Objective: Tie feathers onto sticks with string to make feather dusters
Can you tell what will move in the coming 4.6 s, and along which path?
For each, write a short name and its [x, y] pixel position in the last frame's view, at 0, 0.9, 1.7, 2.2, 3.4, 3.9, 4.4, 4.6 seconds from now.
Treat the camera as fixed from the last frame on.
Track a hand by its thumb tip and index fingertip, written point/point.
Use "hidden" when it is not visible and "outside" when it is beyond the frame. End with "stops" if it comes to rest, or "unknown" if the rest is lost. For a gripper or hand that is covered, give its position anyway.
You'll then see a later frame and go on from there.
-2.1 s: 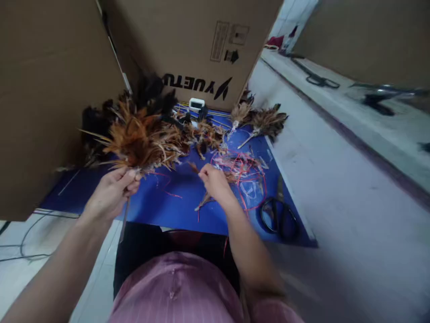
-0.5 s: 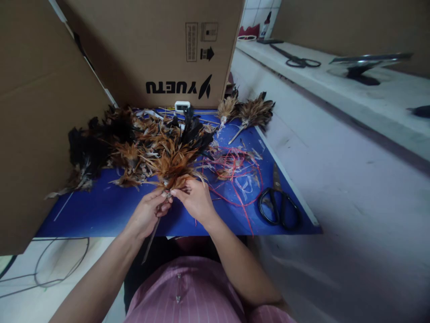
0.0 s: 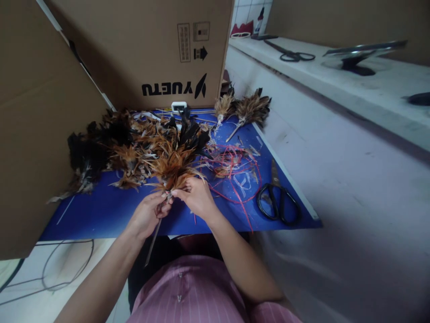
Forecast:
brown and black feather duster on a stick: [174, 167] [172, 166] [161, 163] [146, 158] [161, 159] [170, 158] [180, 153] [182, 153]
left hand: [171, 196]/[171, 198] [169, 197]/[170, 197] [165, 189]/[164, 198] [150, 187]/[147, 194] [161, 184]/[159, 193] [164, 184]/[166, 190] [174, 184]/[177, 185] [176, 181]/[177, 190]
right hand: [173, 191]/[174, 190] [172, 192]/[174, 189] [180, 175]/[181, 178] [167, 190]/[172, 181] [164, 186]/[165, 195] [170, 182]/[168, 191] [177, 176]/[178, 188] [179, 176]/[177, 186]

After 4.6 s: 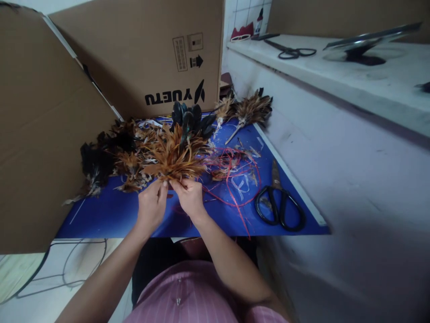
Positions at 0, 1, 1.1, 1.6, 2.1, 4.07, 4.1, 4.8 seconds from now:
brown and black feather duster on a stick: [175, 158] [183, 152] [183, 152] [186, 157] [186, 156] [170, 152] [170, 152] [149, 145]
red binding string: hidden hidden hidden [177, 210] [181, 213] hidden hidden [165, 181]
left hand: [168, 185]/[170, 193] [170, 181]/[168, 175] [173, 180]/[172, 177] [172, 179]/[172, 189] [172, 181]/[172, 173] [167, 177]/[166, 185] [167, 177]/[167, 185] [148, 170]/[151, 173]
right hand: [172, 180]/[171, 189] [172, 176]/[172, 179] [173, 176]/[173, 182] [174, 177]/[174, 184] unknown

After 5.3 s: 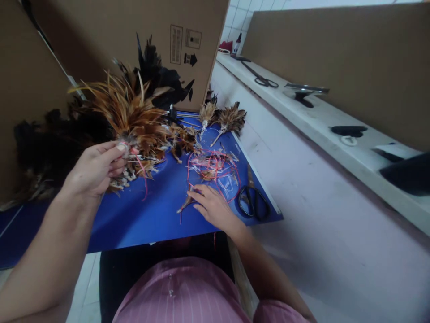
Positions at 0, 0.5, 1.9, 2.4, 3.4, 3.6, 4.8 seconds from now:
brown and black feather duster on a stick: [131, 112] [116, 102] [155, 140] [156, 141] [163, 143] [163, 144] [139, 128]
red binding string: [144, 178] [136, 171] [157, 179] [158, 185] [161, 197] [161, 197] [159, 167]
slim brown feather tuft: [185, 205] [173, 174] [174, 156] [156, 160] hidden hidden hidden
left hand: [128, 151]/[131, 152] [119, 142]/[123, 144] [149, 160]/[154, 169] [153, 161]/[151, 171] [157, 167]/[157, 174] [156, 170]/[156, 175] [138, 155]/[141, 163]
right hand: [196, 205]/[187, 194] [180, 176]/[179, 178] [175, 163]/[172, 162] [158, 167]/[154, 170] [158, 168]/[156, 169] [158, 169]/[157, 169] [177, 153]/[174, 151]

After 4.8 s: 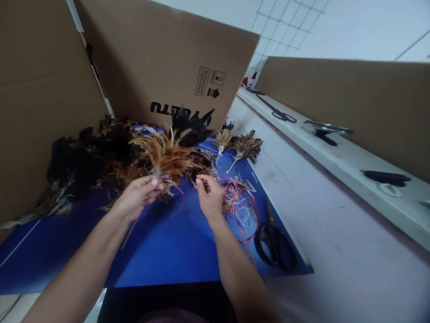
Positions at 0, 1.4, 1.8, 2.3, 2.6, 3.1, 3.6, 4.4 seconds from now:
brown and black feather duster on a stick: [167, 154] [131, 133] [142, 141] [158, 151] [164, 155] [181, 160] [185, 165] [184, 164]
red binding string: [181, 196] [155, 180] [164, 188] [175, 193] [178, 195] hidden hidden hidden
golden feather tuft: hidden [170, 211] [175, 210] [202, 208] [234, 201] [187, 191] [185, 181] hidden
left hand: [163, 181]/[163, 189] [133, 174]/[135, 173] [142, 177]/[143, 178] [155, 180]/[155, 186] [159, 182]/[159, 189] [168, 188]/[170, 186] [166, 192]/[172, 182] [167, 188]/[172, 180]
right hand: [199, 181]/[196, 179] [182, 209]/[179, 209] [184, 215]/[182, 213] [218, 214]/[207, 212] [227, 211]/[224, 207] [167, 195]/[167, 197] [168, 187]/[170, 191] [170, 184]/[171, 188]

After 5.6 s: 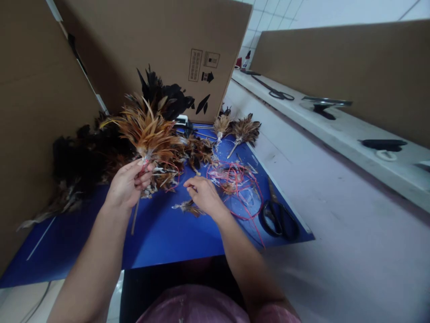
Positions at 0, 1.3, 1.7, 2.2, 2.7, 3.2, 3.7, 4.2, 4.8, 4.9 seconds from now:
brown and black feather duster on a stick: [149, 132] [176, 147] [180, 149] [181, 150] [179, 150] [182, 153] [182, 155] [185, 155] [187, 154] [187, 152]
red binding string: [171, 171] [179, 205] [181, 204] [182, 205] [181, 203] [172, 180] [184, 209] hidden hidden hidden
dark brown feather tuft: [189, 208] [179, 170] [180, 172] [181, 171] [185, 169] hidden hidden hidden hidden hidden
left hand: [149, 164]/[149, 167] [171, 176]/[170, 179] [173, 176]/[173, 184] [174, 176]/[175, 182] [175, 178]/[175, 180] stops
right hand: [189, 189]/[182, 189] [179, 173]/[171, 176] [180, 174]/[178, 175] [179, 175]/[178, 176] [179, 174]/[185, 166] [180, 187]/[178, 182] [177, 175]/[178, 186] [179, 175]/[181, 187] stops

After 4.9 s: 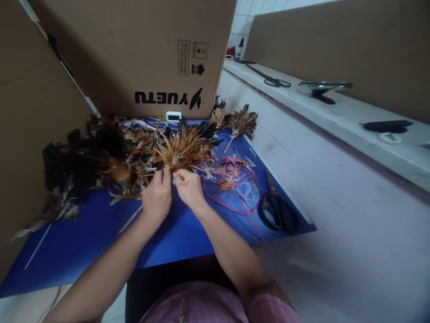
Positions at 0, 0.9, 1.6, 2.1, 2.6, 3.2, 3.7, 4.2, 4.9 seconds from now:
brown and black feather duster on a stick: [179, 150] [182, 150] [179, 155] [179, 154] [181, 155] [175, 154] [154, 143] [140, 140] [159, 146]
red binding string: hidden hidden hidden hidden hidden [183, 182] [171, 183] [158, 183] hidden
left hand: [168, 181]/[169, 167] [176, 176]/[171, 171] [177, 178]/[174, 184] [175, 178]/[172, 183] [176, 179]/[172, 184] [174, 178]/[172, 180] [153, 172]/[147, 177] [142, 170]/[136, 173] [158, 174]/[155, 177]
right hand: [175, 174]/[175, 184] [177, 175]/[175, 184] [178, 178]/[178, 186] [178, 178]/[177, 185] [179, 178]/[177, 183] [193, 187]/[193, 192] [196, 188]/[188, 189] [177, 180]/[175, 181] [166, 183]/[168, 181]

